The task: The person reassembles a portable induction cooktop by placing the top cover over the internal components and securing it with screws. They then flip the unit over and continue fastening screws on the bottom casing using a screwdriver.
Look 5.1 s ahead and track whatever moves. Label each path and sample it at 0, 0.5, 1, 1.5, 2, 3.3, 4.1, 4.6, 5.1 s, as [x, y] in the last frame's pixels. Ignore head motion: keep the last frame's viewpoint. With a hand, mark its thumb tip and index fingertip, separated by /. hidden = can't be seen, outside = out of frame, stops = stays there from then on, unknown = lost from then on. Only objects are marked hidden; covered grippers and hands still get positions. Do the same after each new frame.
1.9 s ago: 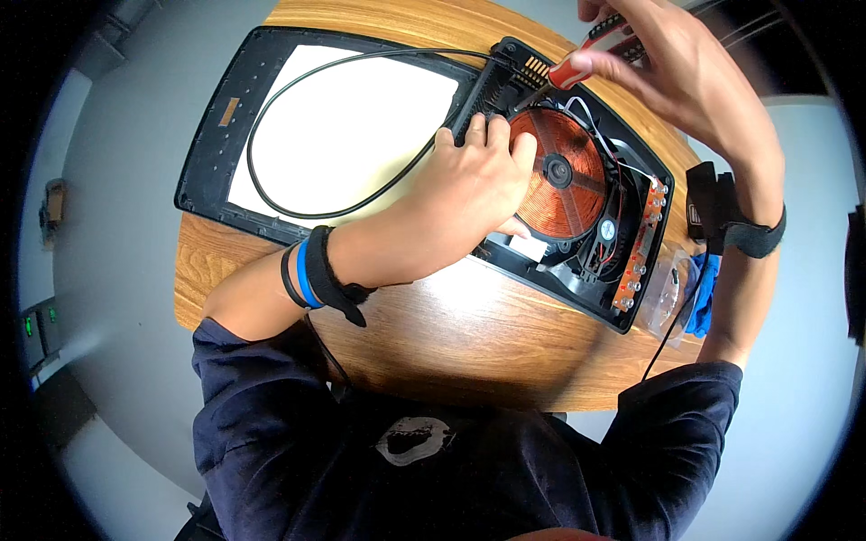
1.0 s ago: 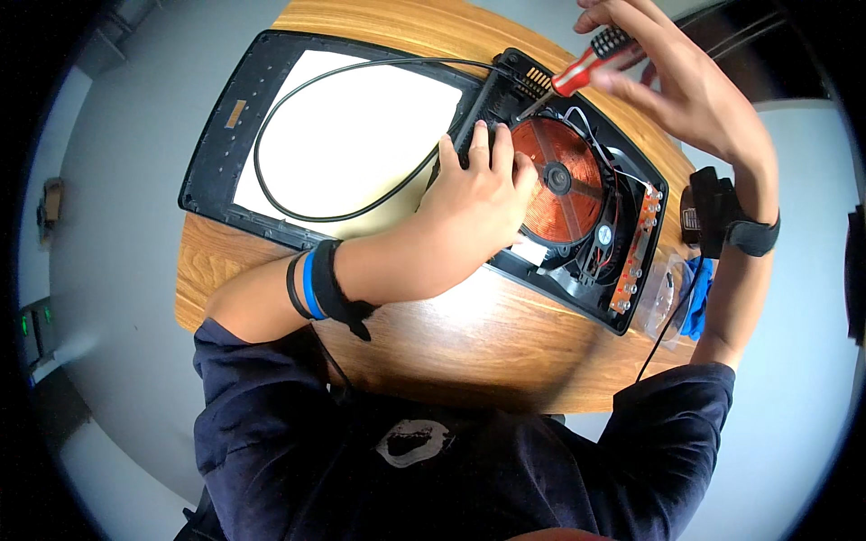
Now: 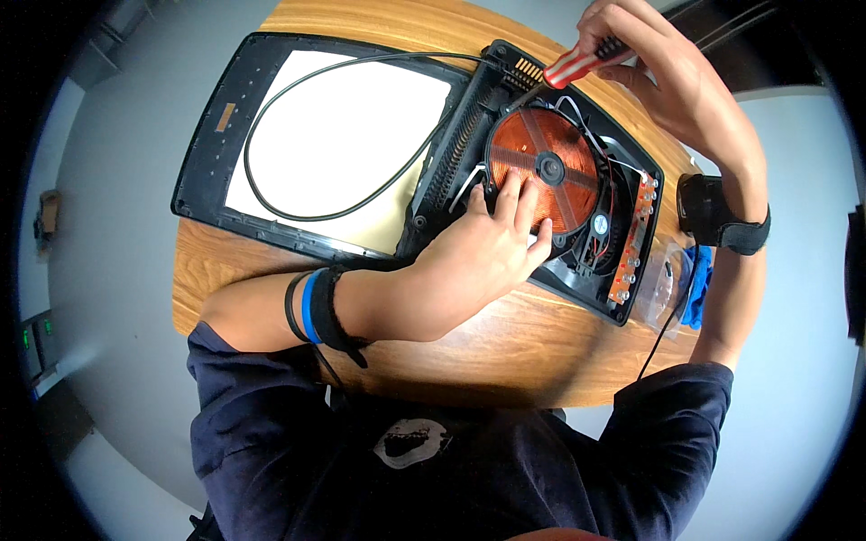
red and white handled screwdriver: [570, 69] [571, 81] [572, 71] [585, 81] [573, 80] [581, 81] [585, 84] [657, 97] [672, 144]
left hand: [501, 244]/[539, 217] [511, 242]/[538, 218] [477, 239]/[542, 211] [473, 238]/[544, 214] [476, 240]/[540, 211] [504, 221]/[534, 197] [490, 223]/[541, 192] [498, 221]/[539, 192] [469, 223]/[537, 192]
right hand: [581, 68]/[594, 34] [588, 74]/[611, 44] [594, 69]/[608, 30] [613, 93]/[617, 50] [594, 102]/[583, 47] [600, 96]/[615, 57] [606, 90]/[616, 50] [676, 112]/[695, 101] [685, 154]/[699, 148]

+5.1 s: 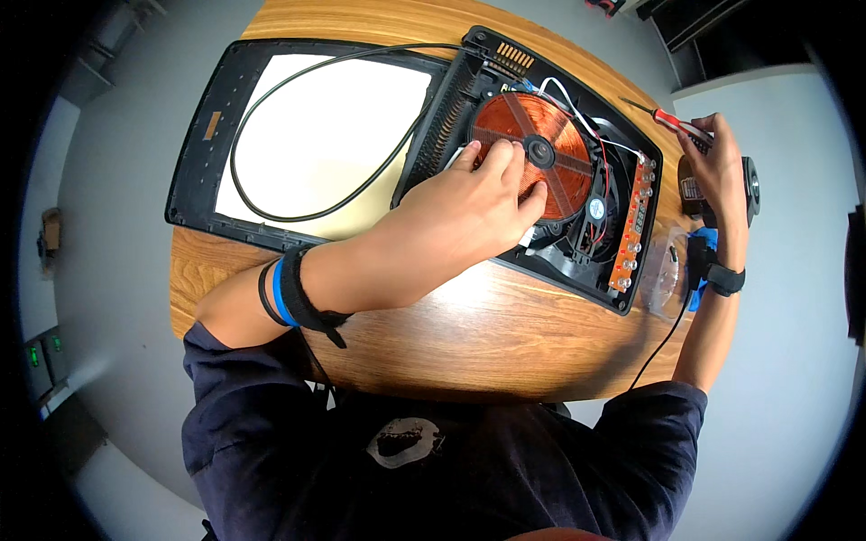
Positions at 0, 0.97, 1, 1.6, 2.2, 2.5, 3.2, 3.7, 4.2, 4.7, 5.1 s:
red and white handled screwdriver: [668, 122] [637, 125] [634, 125] [619, 109] [619, 109] [619, 109] [619, 109] [619, 109] [619, 109] [619, 109] hidden
black glass cooktop top cover: [311, 143] [311, 143] [311, 143] [311, 143] [311, 143] [311, 143] [311, 143] [311, 143] [311, 143] [291, 139] [278, 138]
black cooktop base with copper coil and fan: [540, 166] [540, 166] [540, 166] [540, 166] [550, 179] [554, 180] [561, 190] stops
left hand: [457, 214]/[526, 178] [459, 223]/[527, 181] [463, 227]/[528, 183] [475, 259]/[523, 207] [448, 98]/[465, 38] [446, 78]/[471, 26] [457, 75]/[461, 52] [463, 76]/[463, 53] [237, 102]/[210, 66] [200, 127]/[177, 119] [172, 124]/[169, 141]
right hand: [682, 132]/[697, 125] [656, 169]/[651, 140] [654, 171]/[648, 141] [653, 191]/[658, 150] [643, 244]/[650, 202] [639, 248]/[648, 202] [635, 250]/[647, 202] [635, 247]/[646, 199] [633, 245]/[644, 194] [635, 251]/[630, 195] [634, 251]/[618, 212]

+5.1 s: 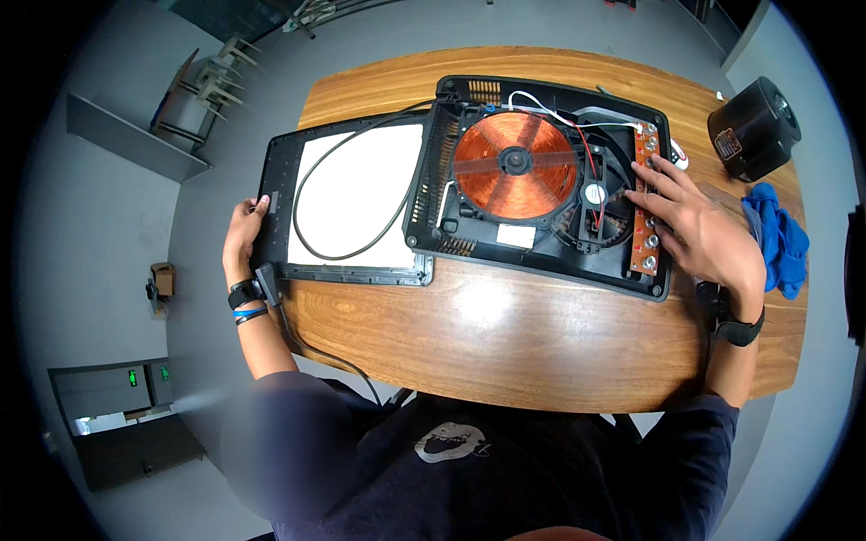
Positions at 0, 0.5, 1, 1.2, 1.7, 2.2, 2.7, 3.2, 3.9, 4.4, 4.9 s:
black glass cooktop top cover: [345, 197] [299, 183] [220, 158] [206, 160] [219, 197] [363, 147] [388, 166] [449, 138] [544, 142] [500, 104] [521, 121]
left hand: [265, 195]/[266, 208] [203, 196]/[209, 198] [141, 206]/[145, 200] [134, 195]/[134, 187] [185, 180]/[175, 158] [316, 195]/[313, 151] [434, 253]/[448, 199] [377, 255]/[328, 163] [340, 109]/[369, 97] [328, 115]/[341, 100] [304, 121]/[351, 117]
right hand: [669, 232]/[636, 193] [650, 237]/[635, 198] [651, 241]/[638, 199] [650, 242]/[637, 201] [649, 247]/[637, 205] [585, 243]/[566, 162] [490, 118]/[466, 136] [593, 84]/[576, 89] [739, 112]/[725, 111] [682, 176]/[657, 140] [727, 142]/[708, 121]

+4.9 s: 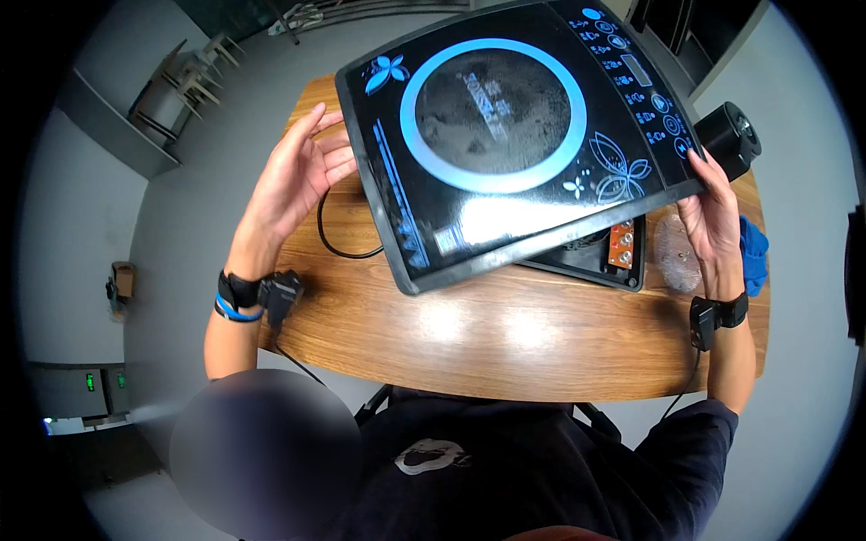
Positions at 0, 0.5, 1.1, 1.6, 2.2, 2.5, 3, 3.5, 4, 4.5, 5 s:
black glass cooktop top cover: [517, 128] [511, 131] [531, 148] [515, 135] [509, 99] [562, 130] [548, 156] [525, 172] [529, 183] [529, 185] [535, 192]
black power cord: [332, 249] [332, 249] [332, 249] [332, 249] [332, 249] [332, 249] [332, 249] [332, 249] [332, 249] [332, 249] [305, 127]
left hand: [317, 104]/[358, 109] [343, 112]/[368, 108] [353, 119]/[386, 133] [386, 118]/[395, 101] [395, 114]/[402, 93] [342, 91]/[384, 90] [416, 161]/[410, 176] [407, 192]/[397, 191] [420, 200]/[415, 194] [412, 131]/[418, 132] [393, 125]/[398, 108]
right hand: [693, 155]/[677, 138] [665, 151]/[657, 153] [655, 166]/[641, 153] [645, 161]/[620, 144] [673, 160]/[649, 150] [693, 162]/[672, 157] [688, 143]/[675, 140] [654, 149]/[651, 137] [645, 163]/[649, 145] [654, 188]/[659, 162] [654, 194]/[658, 172]

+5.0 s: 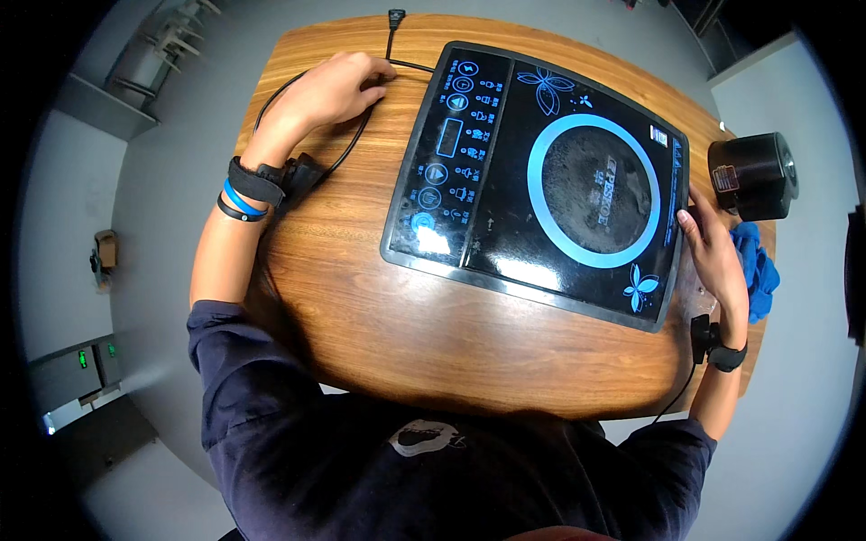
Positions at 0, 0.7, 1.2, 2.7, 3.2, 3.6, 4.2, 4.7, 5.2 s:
black glass cooktop top cover: [545, 181] [551, 184] [550, 186] [549, 128] [509, 243] [487, 308] [485, 313] hidden hidden
black cooktop base with copper coil and fan: hidden hidden hidden [551, 136] [521, 176] [517, 209] [510, 211] [517, 209] [505, 202]
black power cord: [268, 105] [220, 139] stops
left hand: [382, 92]/[389, 71] [435, 88]/[432, 56] [411, 96]/[412, 65] [396, 41]/outside [309, 155]/[275, 65] [360, 230]/[367, 157] [323, 256]/[380, 210] [405, 227]/[459, 140] [375, 220]/[445, 154]
right hand: [680, 213]/[687, 184] [681, 208]/[679, 183] [676, 226]/[676, 180] [683, 196]/[693, 158] [668, 252]/[681, 212] [650, 265]/[631, 233] [629, 273]/[601, 247] [629, 295]/[619, 235] [592, 301]/[585, 246]

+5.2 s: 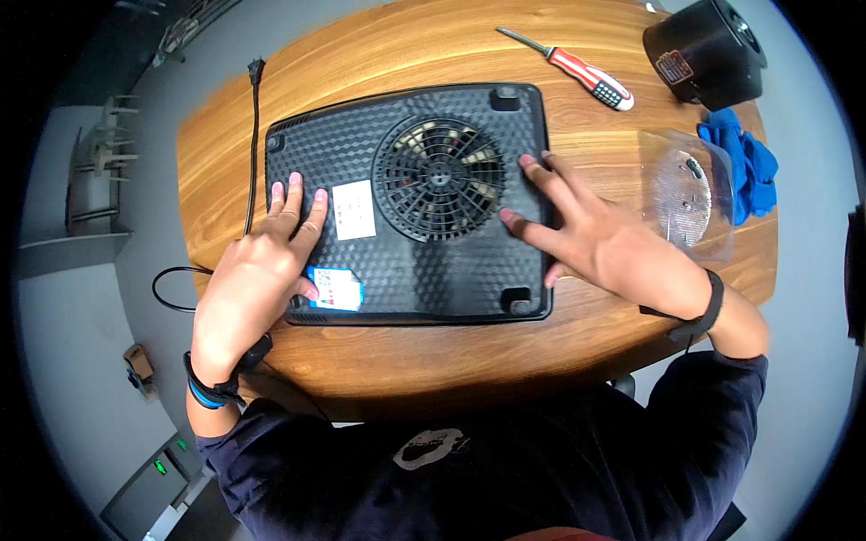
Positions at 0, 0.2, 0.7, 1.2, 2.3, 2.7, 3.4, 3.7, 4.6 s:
red and white handled screwdriver: [572, 68] [572, 68] [572, 68] [572, 68] [572, 68] [581, 68] [558, 132] [556, 137] [558, 140]
small silver screw: hidden hidden hidden [689, 189] [433, 176] [420, 163] [408, 151] stops
left hand: [297, 282]/[322, 194] [282, 247]/[310, 174] [345, 303]/[338, 186] [338, 290]/[343, 180] [419, 187]/[414, 176] [409, 175]/[404, 167] [396, 165]/[399, 154] stops
right hand: [548, 268]/[509, 218] [522, 267]/[490, 205] [697, 190]/[700, 174] [698, 197]/[700, 185] [573, 56]/[579, 26] [593, 90]/[603, 65] [575, 163]/[589, 119] [571, 169]/[583, 126] [571, 171]/[583, 127]

